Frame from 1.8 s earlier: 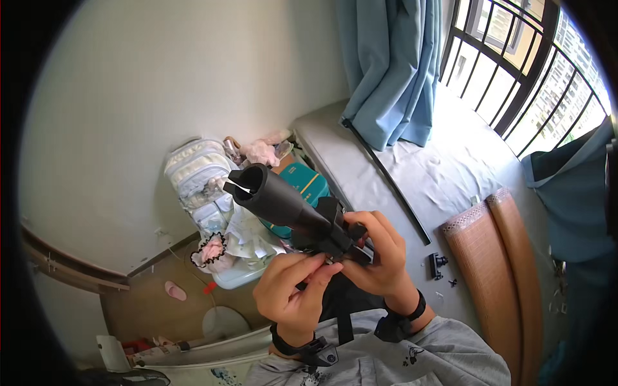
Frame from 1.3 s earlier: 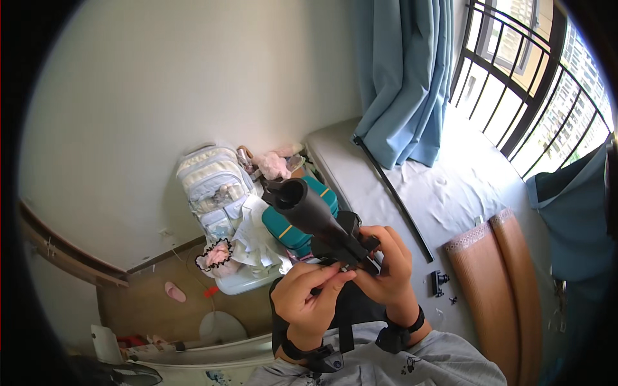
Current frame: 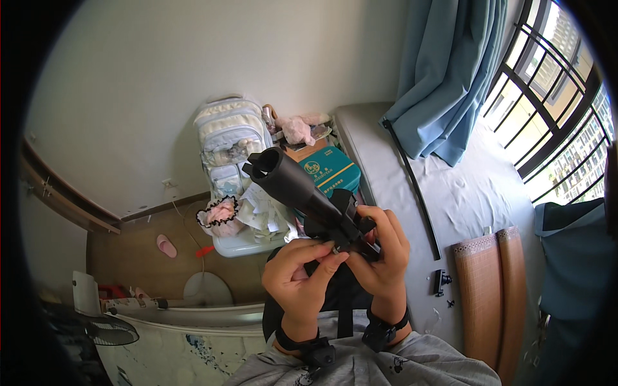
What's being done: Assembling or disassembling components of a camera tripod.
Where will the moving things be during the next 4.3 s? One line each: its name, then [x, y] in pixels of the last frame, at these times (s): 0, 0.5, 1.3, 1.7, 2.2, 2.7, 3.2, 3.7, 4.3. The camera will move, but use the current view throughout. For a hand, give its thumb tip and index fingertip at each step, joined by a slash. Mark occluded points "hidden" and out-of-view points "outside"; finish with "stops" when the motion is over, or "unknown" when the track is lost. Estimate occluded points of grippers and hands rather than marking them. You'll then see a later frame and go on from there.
left hand: [341, 253]/[326, 244] [342, 262]/[327, 249] [336, 264]/[318, 254] [335, 262]/[317, 254] [328, 271]/[314, 250] [310, 311]/[334, 268] [306, 305]/[332, 261] [288, 284]/[317, 259] [296, 324]/[348, 275]

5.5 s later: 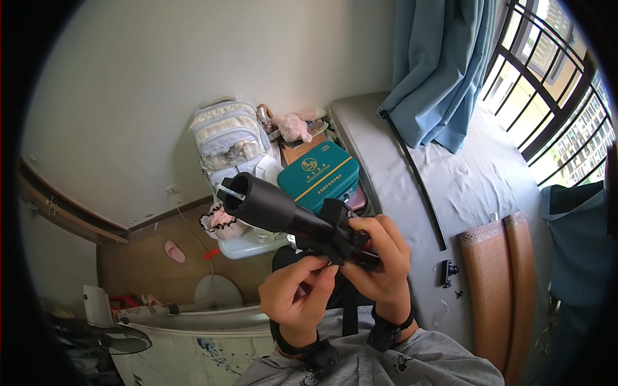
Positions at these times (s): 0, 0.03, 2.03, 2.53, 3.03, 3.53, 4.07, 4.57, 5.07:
black tripod stand: [324, 233] [325, 232] [329, 239] [328, 233] [300, 221] [285, 225] stops
left hand: [331, 265]/[320, 260] [332, 265]/[320, 261] [335, 271]/[320, 266] [335, 263]/[325, 262] [290, 241]/[279, 236] [257, 234]/[251, 234] stops
right hand: [341, 258]/[351, 220] [341, 257]/[352, 220] [376, 257]/[369, 244] [349, 264]/[360, 220] [314, 249]/[321, 220] [304, 248]/[305, 228] stops

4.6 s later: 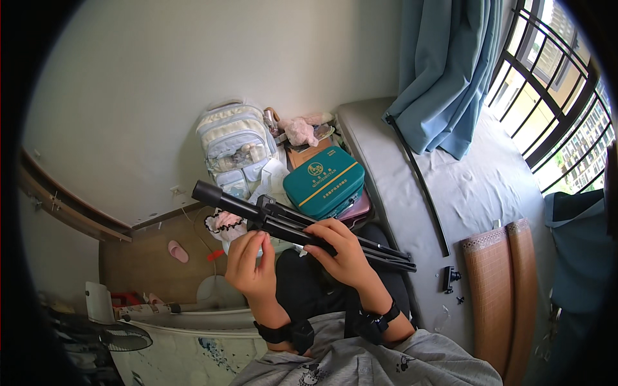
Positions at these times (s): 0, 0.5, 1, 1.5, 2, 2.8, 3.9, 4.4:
black tripod stand: [289, 226] [289, 226] [290, 225] [289, 224] [300, 223] [310, 222] [308, 226] [302, 227]
left hand: [264, 236]/[260, 234] [259, 235]/[256, 234] [266, 237]/[261, 235] [268, 237]/[262, 235] [294, 247]/[286, 245] [312, 250]/[297, 244] [316, 256]/[289, 256] [307, 252]/[280, 247]
right hand: [310, 249]/[311, 230] [310, 250]/[311, 232] [312, 248]/[313, 229] [316, 246]/[314, 229] [325, 217]/[314, 209] [335, 237]/[331, 220] [336, 240]/[331, 223] [328, 238]/[324, 222]

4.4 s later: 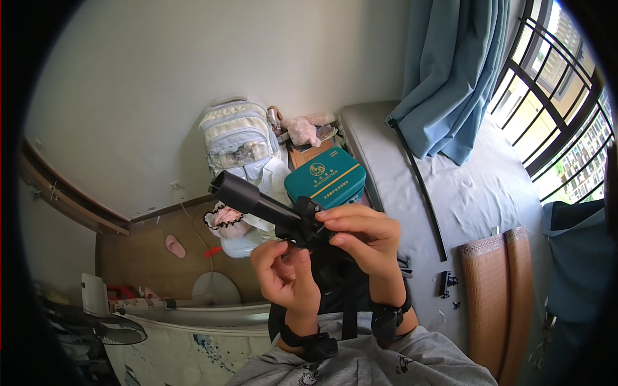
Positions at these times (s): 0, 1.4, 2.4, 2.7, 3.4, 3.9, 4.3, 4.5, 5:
black tripod stand: [305, 227] [308, 224] [309, 226] [309, 228] [307, 229] [308, 228] [337, 218] [344, 208] [397, 178]
left hand: [309, 252]/[282, 246] [304, 248]/[295, 243] [311, 255]/[301, 250] [308, 258]/[298, 253] [308, 258]/[296, 251] [310, 255]/[302, 252] [350, 251]/[330, 221] [350, 231]/[344, 216] [400, 211]/[387, 189]
right hand: [331, 238]/[327, 222] [334, 241]/[336, 214] [323, 260]/[327, 212] [324, 259]/[328, 212] [323, 260]/[325, 214] [324, 259]/[326, 213] [350, 251]/[369, 204] [364, 247]/[377, 219] [417, 217]/[426, 200]

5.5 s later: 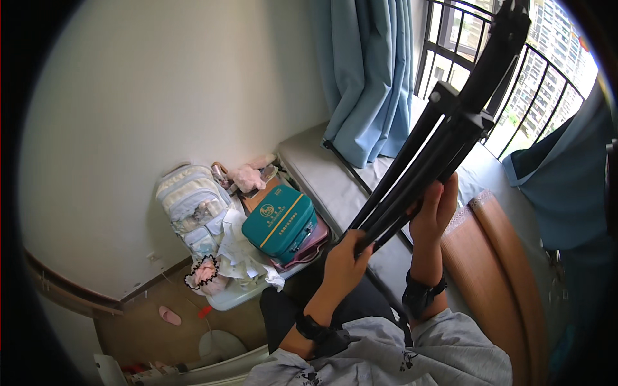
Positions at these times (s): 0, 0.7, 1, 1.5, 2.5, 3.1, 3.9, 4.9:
black tripod stand: [435, 150] [400, 156] [400, 171] [415, 170] [406, 169] [398, 157] [383, 153] [387, 175]
left hand: [376, 244]/[363, 236] [354, 242]/[346, 251] [334, 236]/[335, 227] [338, 246]/[333, 252] [330, 244]/[322, 245] [322, 234]/[315, 234] [321, 232]/[316, 230] [355, 261]/[353, 271]
right hand: [438, 181]/[430, 169] [419, 183]/[410, 171] [417, 191]/[402, 179] [430, 192]/[416, 174] [428, 191]/[413, 175] [421, 189]/[406, 174] [411, 193]/[401, 179] [416, 225]/[420, 203]

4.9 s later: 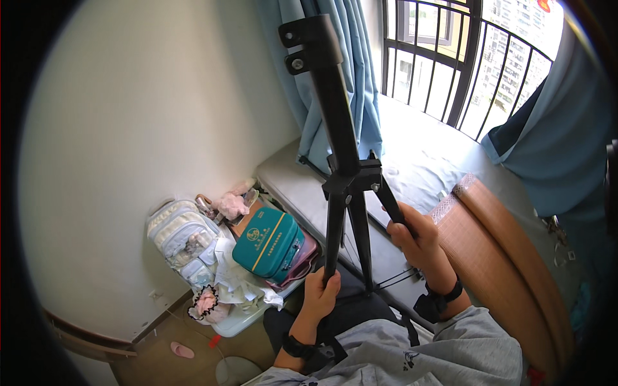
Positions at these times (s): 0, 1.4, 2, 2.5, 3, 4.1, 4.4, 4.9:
black tripod stand: [351, 183] [394, 183] [408, 199] [394, 214] [374, 223] [347, 247] [347, 248] [352, 222]
left hand: [336, 272]/[337, 281] [351, 227]/[347, 227] [357, 237]/[350, 236] [348, 245]/[341, 245] [340, 253]/[333, 253] [327, 268]/[321, 269] [326, 268]/[321, 268] [333, 261]/[329, 264]
right hand: [388, 228]/[389, 205] [405, 227]/[409, 214] [413, 239]/[416, 220] [404, 250]/[406, 232] [397, 255]/[397, 235] [384, 272]/[383, 253] [383, 273]/[382, 254] [385, 257]/[387, 239]

